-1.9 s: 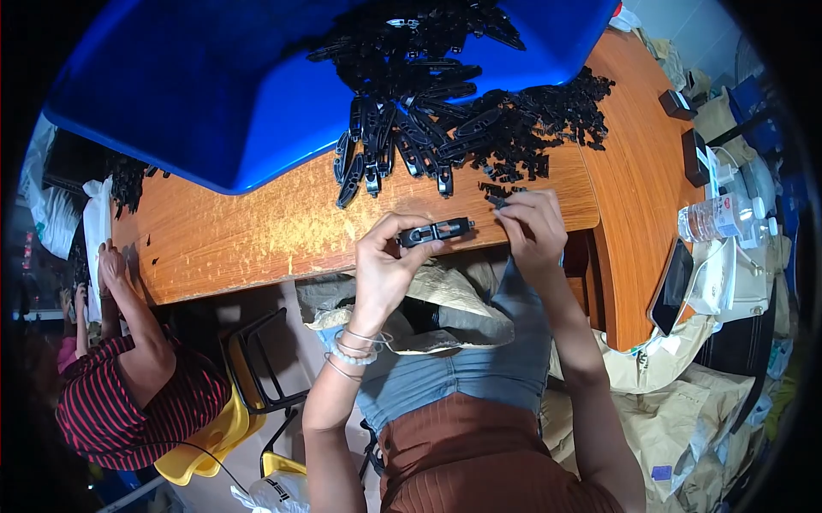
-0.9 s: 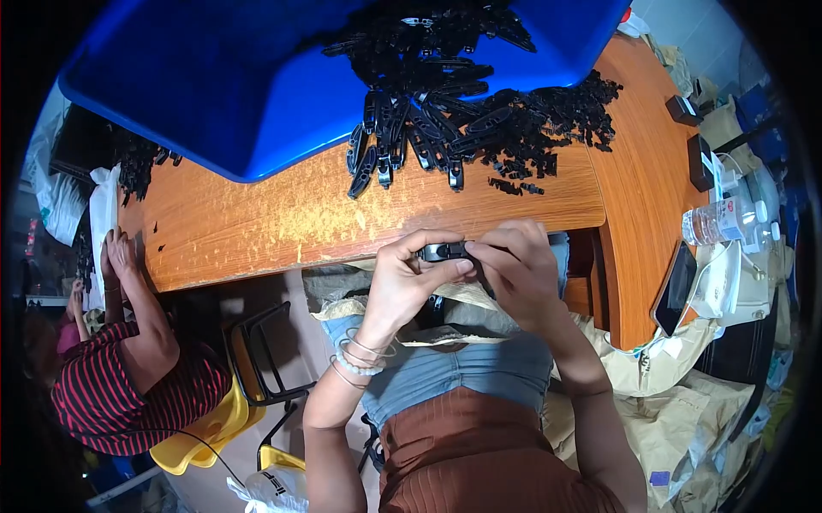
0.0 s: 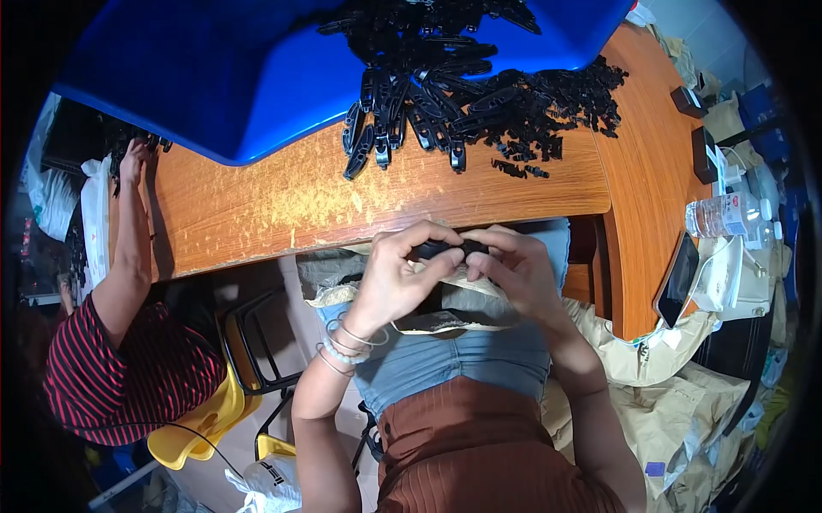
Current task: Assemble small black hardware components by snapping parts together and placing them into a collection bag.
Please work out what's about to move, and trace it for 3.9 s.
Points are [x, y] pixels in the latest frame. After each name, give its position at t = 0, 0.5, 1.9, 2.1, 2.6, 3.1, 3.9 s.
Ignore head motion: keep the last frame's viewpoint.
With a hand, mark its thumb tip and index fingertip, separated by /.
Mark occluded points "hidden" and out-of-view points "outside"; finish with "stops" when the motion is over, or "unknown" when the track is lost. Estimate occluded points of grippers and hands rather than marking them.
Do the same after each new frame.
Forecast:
black oblong plastic clip body: [457, 154] [457, 153] [444, 224] [437, 221] [431, 290] hidden hidden
black oblong plastic clip body: [358, 154] [358, 154] [358, 154] [358, 154] [358, 154] [352, 161] [451, 238]
left hand: [447, 251]/[448, 245] [466, 159]/[444, 161] [459, 238]/[456, 209] [451, 234]/[450, 214] [392, 187]/[391, 183] [350, 176]/[350, 167] [439, 243]/[435, 208]
right hand: [471, 263]/[459, 241] [518, 184]/[522, 180] [481, 220]/[477, 211] [480, 219]/[477, 208] [460, 272]/[457, 262] [510, 180]/[510, 172] [469, 224]/[467, 208]

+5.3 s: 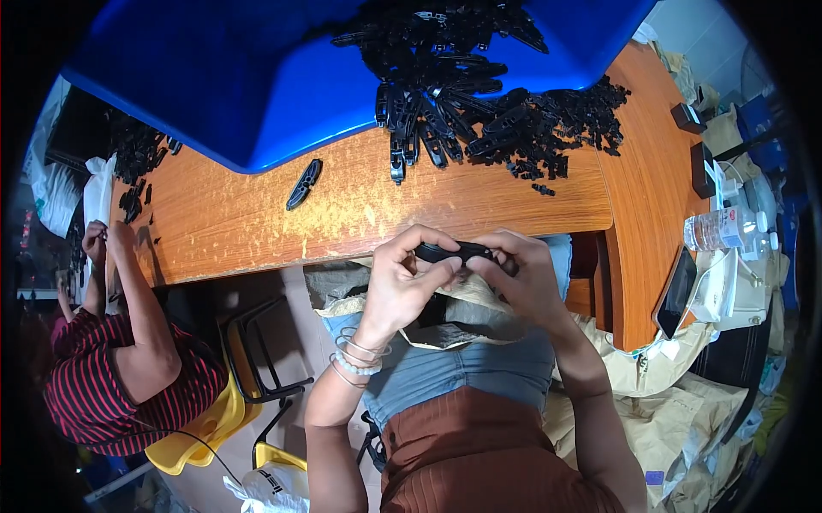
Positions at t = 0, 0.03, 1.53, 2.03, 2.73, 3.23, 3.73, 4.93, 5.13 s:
black oblong plastic clip body: [304, 185] [304, 185] [455, 250] [458, 259] hidden hidden hidden hidden hidden
black oblong plastic clip body: [397, 162] [397, 162] [397, 162] [397, 162] [386, 159] [444, 213] [456, 237] hidden hidden
small black plastic insert: hidden hidden hidden hidden [521, 172] [505, 189] [465, 237] hidden hidden
black oblong plastic clip body: hidden hidden [436, 146] [436, 146] [436, 146] [436, 146] [436, 146] [432, 174] [426, 178]
left hand: [449, 261]/[450, 247] [449, 260]/[452, 247] [458, 269]/[456, 241] [454, 266]/[458, 253] [384, 171]/[369, 170] [428, 230]/[426, 204] [459, 249]/[457, 227] [427, 193]/[414, 180] [422, 196]/[405, 182]
right hand: [472, 267]/[470, 245] [473, 266]/[470, 244] [489, 247]/[483, 240] [475, 264]/[468, 245] [536, 170]/[540, 166] [521, 202]/[521, 194] [489, 244]/[482, 230] [511, 162]/[510, 154] [511, 167]/[513, 159]

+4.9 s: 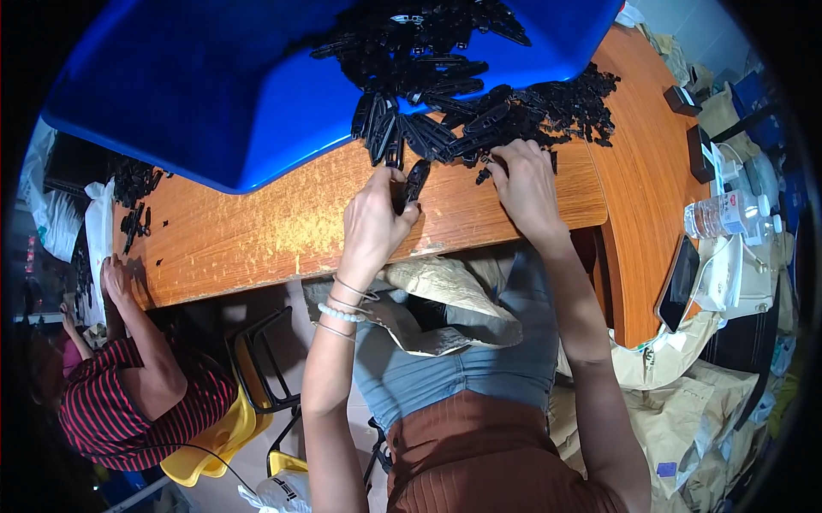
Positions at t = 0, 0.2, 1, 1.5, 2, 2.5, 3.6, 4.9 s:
black oblong plastic clip body: [415, 183] [409, 187] [424, 235] [434, 246] [433, 247] [431, 306] hidden hidden
black oblong plastic clip body: hidden hidden [410, 154] [410, 154] [410, 154] [410, 154] [435, 205] [434, 247]
small black plastic insert: [484, 174] [484, 174] [484, 174] [484, 174] [484, 174] [484, 174] [465, 214] hidden
left hand: [414, 202]/[400, 190] [409, 204]/[391, 192] [434, 244]/[426, 225] [444, 257]/[433, 224] [435, 257]/[426, 238] [418, 253]/[424, 243] [429, 216]/[420, 202] [433, 241]/[435, 232]
right hand: [496, 163]/[496, 154] [498, 168]/[499, 160] [464, 227]/[456, 222] [471, 234]/[460, 222] [467, 255]/[457, 233] [464, 295]/[455, 279] [484, 216]/[475, 205] [460, 247]/[456, 229]

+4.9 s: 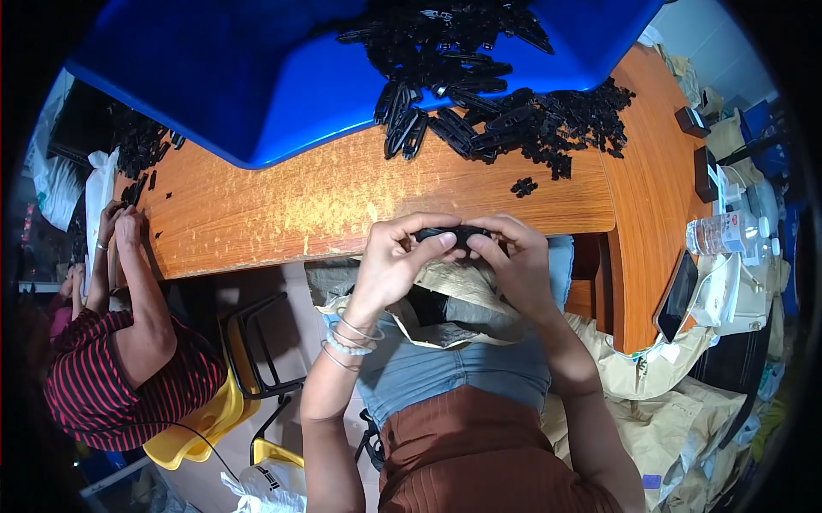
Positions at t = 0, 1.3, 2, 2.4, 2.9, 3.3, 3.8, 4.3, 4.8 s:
black oblong plastic clip body: [397, 136] [446, 225] [465, 251] [455, 265] [451, 253] [461, 259] hidden hidden hidden
small black plastic insert: [527, 190] [493, 223] [481, 227] hidden hidden hidden hidden hidden hidden
black oblong plastic clip body: [414, 137] [414, 137] [414, 137] [414, 137] [414, 137] [414, 137] [394, 154] [455, 224] [450, 239]
small black plastic insert: [520, 185] [520, 185] [520, 185] [520, 185] [520, 185] [520, 185] [512, 183] [496, 212] [469, 235]
left hand: [448, 232]/[451, 223] [445, 238]/[440, 215] [460, 260]/[457, 229] [463, 279]/[462, 230] [457, 263]/[454, 241] [455, 256]/[462, 248] [384, 167]/[374, 154] [458, 237]/[453, 216] [458, 250]/[460, 226]
right hand: [473, 241]/[470, 222] [508, 219]/[499, 207] [491, 243]/[489, 229] [478, 265]/[473, 255] [489, 256]/[482, 244] [482, 263]/[478, 242] [514, 192]/[511, 184] [510, 216]/[496, 201] [489, 239]/[482, 223]

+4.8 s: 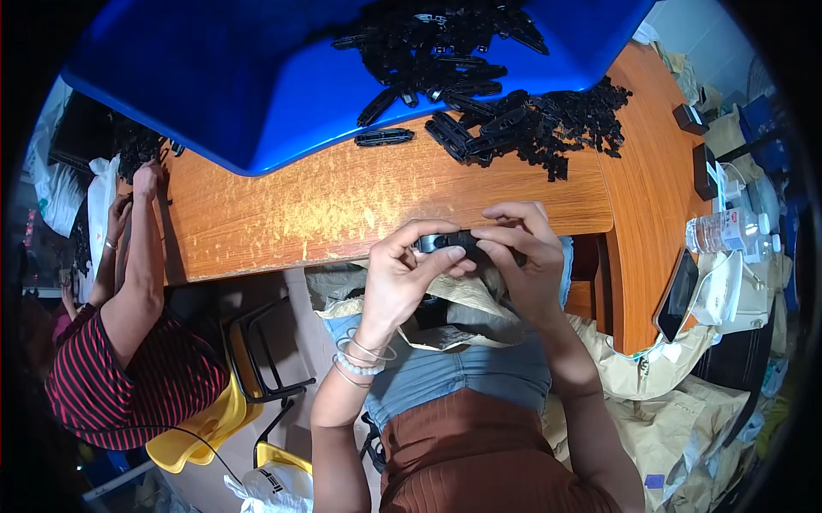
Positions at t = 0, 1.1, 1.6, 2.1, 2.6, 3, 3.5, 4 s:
black oblong plastic clip body: [384, 137] [411, 163] [419, 200] [454, 225] [453, 240] [453, 238] [448, 264] hidden
small black plastic insert: hidden [524, 172] [509, 176] [475, 215] [466, 236] hidden hidden hidden
left hand: [456, 253]/[457, 230] [407, 179]/[398, 158] [429, 211]/[413, 182] [458, 237]/[450, 219] [457, 253]/[447, 225] [456, 248]/[446, 227] [435, 250]/[442, 239] [483, 158]/[478, 127]
right hand: [487, 241]/[479, 226] [532, 173]/[532, 166] [520, 182]/[521, 175] [491, 221]/[487, 208] [488, 236]/[485, 231] [486, 243]/[487, 232] [474, 267]/[467, 251] [519, 179]/[516, 166]

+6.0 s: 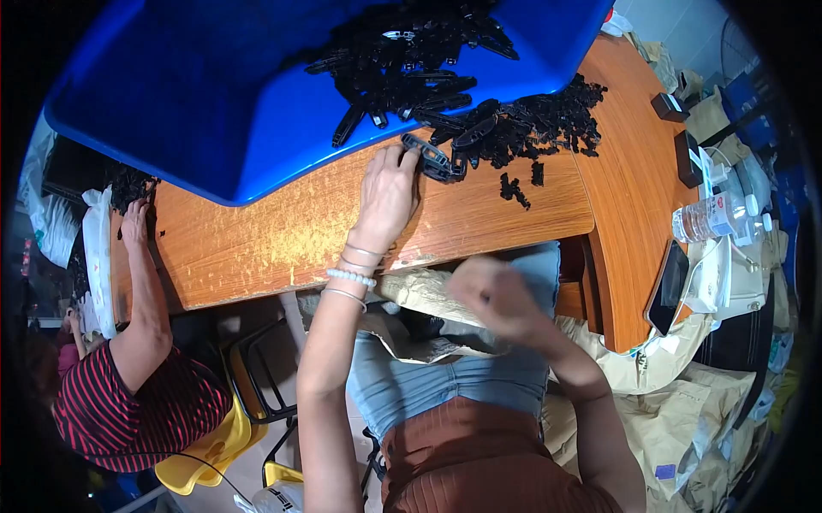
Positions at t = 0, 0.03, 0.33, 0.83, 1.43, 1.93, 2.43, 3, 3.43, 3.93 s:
black oblong plastic clip body: [425, 153] [422, 153] [436, 181] [448, 240] [450, 246] hidden hidden hidden hidden hidden
small black plastic insert: [523, 200] [523, 200] [534, 193] [461, 236] hidden hidden hidden hidden hidden hidden
black oblong plastic clip body: hidden hidden [420, 157] [420, 157] [420, 157] [432, 160] [401, 172] [449, 236] [447, 243] hidden
black oblong plastic clip body: hidden hidden hidden hidden hidden hidden [398, 237] [421, 298] hidden hidden
left hand: [407, 175]/[413, 150] [406, 179]/[412, 155] [430, 207]/[423, 186] [452, 252]/[443, 231] [453, 255]/[448, 238] [420, 156]/[415, 144] [408, 175]/[409, 180] [459, 253]/[455, 229] [450, 251]/[449, 234] [419, 308]/[413, 306]
right hand: [463, 288]/[459, 279] [472, 265]/[473, 256] [530, 194]/[534, 187] [480, 237]/[479, 229] [470, 263]/[464, 240] [508, 182]/[507, 175] [521, 173]/[516, 162] [477, 232]/[475, 229] [467, 258]/[464, 229] [455, 324]/[445, 310]

